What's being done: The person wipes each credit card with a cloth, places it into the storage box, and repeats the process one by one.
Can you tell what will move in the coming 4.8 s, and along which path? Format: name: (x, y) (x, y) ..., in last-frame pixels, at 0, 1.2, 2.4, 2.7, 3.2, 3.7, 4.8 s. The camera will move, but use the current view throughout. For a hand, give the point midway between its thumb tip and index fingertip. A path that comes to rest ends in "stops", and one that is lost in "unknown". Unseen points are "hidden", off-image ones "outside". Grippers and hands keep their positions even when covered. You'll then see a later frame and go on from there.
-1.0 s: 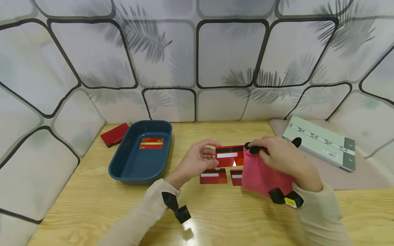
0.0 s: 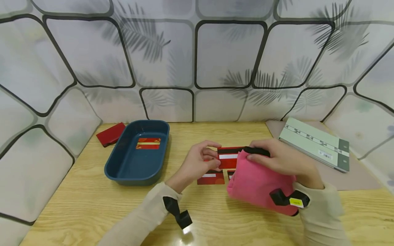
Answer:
pink cloth with black trim: (259, 181) (254, 180) (263, 178) (253, 182) (250, 179) (259, 175) (265, 167)
red credit card: (230, 158) (227, 159) (231, 151) (229, 154) (224, 157) (223, 157) (215, 144)
left hand: (221, 154) (223, 155) (219, 148) (226, 152) (225, 156) (214, 154) (203, 143)
right hand: (248, 159) (239, 158) (251, 153) (235, 159) (233, 158) (243, 153) (252, 142)

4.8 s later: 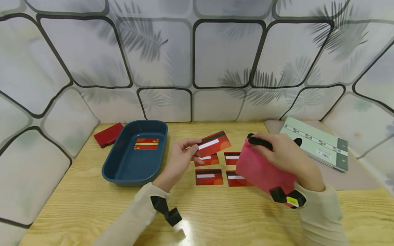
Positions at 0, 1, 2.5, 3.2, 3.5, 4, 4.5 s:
pink cloth with black trim: (263, 168) (254, 177) (240, 177) (253, 171) (257, 173) (274, 173) (241, 179)
red credit card: (214, 144) (224, 147) (217, 156) (221, 153) (223, 152) (223, 149) (216, 154)
left hand: (201, 144) (214, 148) (217, 156) (213, 152) (213, 151) (210, 149) (217, 151)
right hand: (251, 143) (240, 155) (229, 157) (243, 149) (246, 148) (255, 148) (225, 155)

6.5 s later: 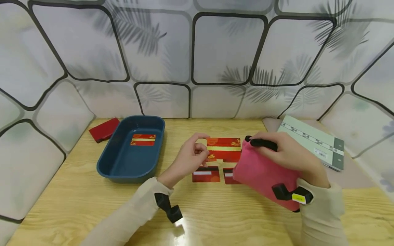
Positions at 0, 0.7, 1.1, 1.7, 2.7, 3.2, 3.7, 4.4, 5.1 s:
pink cloth with black trim: (263, 172) (243, 179) (237, 182) (248, 180) (252, 181) (250, 182) (249, 186) (246, 185) (252, 178)
red credit card: (223, 148) (217, 155) (211, 153) (216, 156) (176, 129) (139, 131) (142, 137) (141, 136) hidden
left hand: (210, 144) (217, 152) (215, 154) (209, 151) (162, 129) (128, 127) (131, 132) (126, 132) (157, 133)
right hand: (252, 146) (227, 157) (222, 159) (234, 157) (236, 160) (233, 161) (229, 164) (227, 163) (238, 153)

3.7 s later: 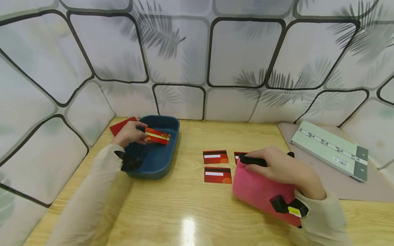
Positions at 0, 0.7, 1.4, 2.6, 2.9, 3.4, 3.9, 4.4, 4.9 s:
pink cloth with black trim: (262, 188) (259, 187) (266, 180) (268, 180) (269, 181) (270, 178) (261, 188) (256, 181) (249, 186)
red credit card: (216, 157) (216, 157) (216, 157) (217, 157) (215, 154) (216, 151) (233, 153) (231, 154) (226, 160)
left hand: (147, 131) (143, 131) (173, 133) (208, 155) (208, 157) (207, 149) (221, 150) (227, 153) (227, 160)
right hand: (242, 165) (241, 164) (252, 155) (253, 158) (253, 157) (253, 154) (247, 161) (243, 156) (237, 159)

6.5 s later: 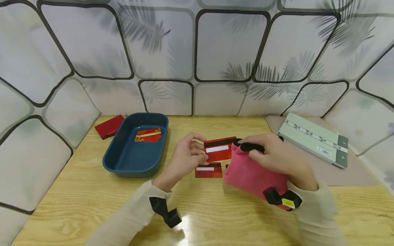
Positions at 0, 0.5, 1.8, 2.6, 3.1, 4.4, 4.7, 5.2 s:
pink cloth with black trim: (254, 173) (240, 177) (262, 168) (258, 176) (238, 177) (233, 173) (236, 173) (246, 171)
red credit card: (220, 149) (215, 153) (227, 154) (222, 147) (215, 149) (211, 150) (213, 154) (218, 153)
left hand: (208, 149) (215, 153) (213, 150) (209, 146) (215, 151) (214, 150) stops
right hand: (243, 148) (229, 156) (250, 146) (245, 152) (229, 152) (223, 149) (228, 148) (238, 146)

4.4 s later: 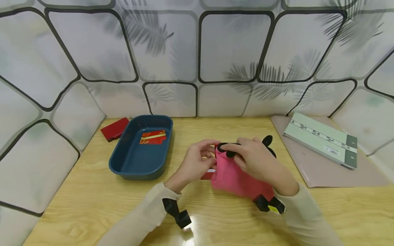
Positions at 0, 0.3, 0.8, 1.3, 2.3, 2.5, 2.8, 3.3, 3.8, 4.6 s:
pink cloth with black trim: (239, 175) (241, 175) (252, 172) (260, 168) (258, 169) (258, 169) (256, 174) (242, 181) (240, 170) (241, 172)
red credit card: (216, 151) (218, 155) (223, 154) (224, 151) (214, 140) (204, 138) (214, 147) (216, 154) stops
left hand: (219, 151) (219, 152) (217, 151) (213, 148) (205, 140) (206, 139) (207, 141) (213, 149) (216, 149) (218, 152)
right hand: (228, 150) (233, 149) (243, 147) (251, 144) (251, 142) (251, 144) (250, 150) (231, 157) (230, 150) (233, 150)

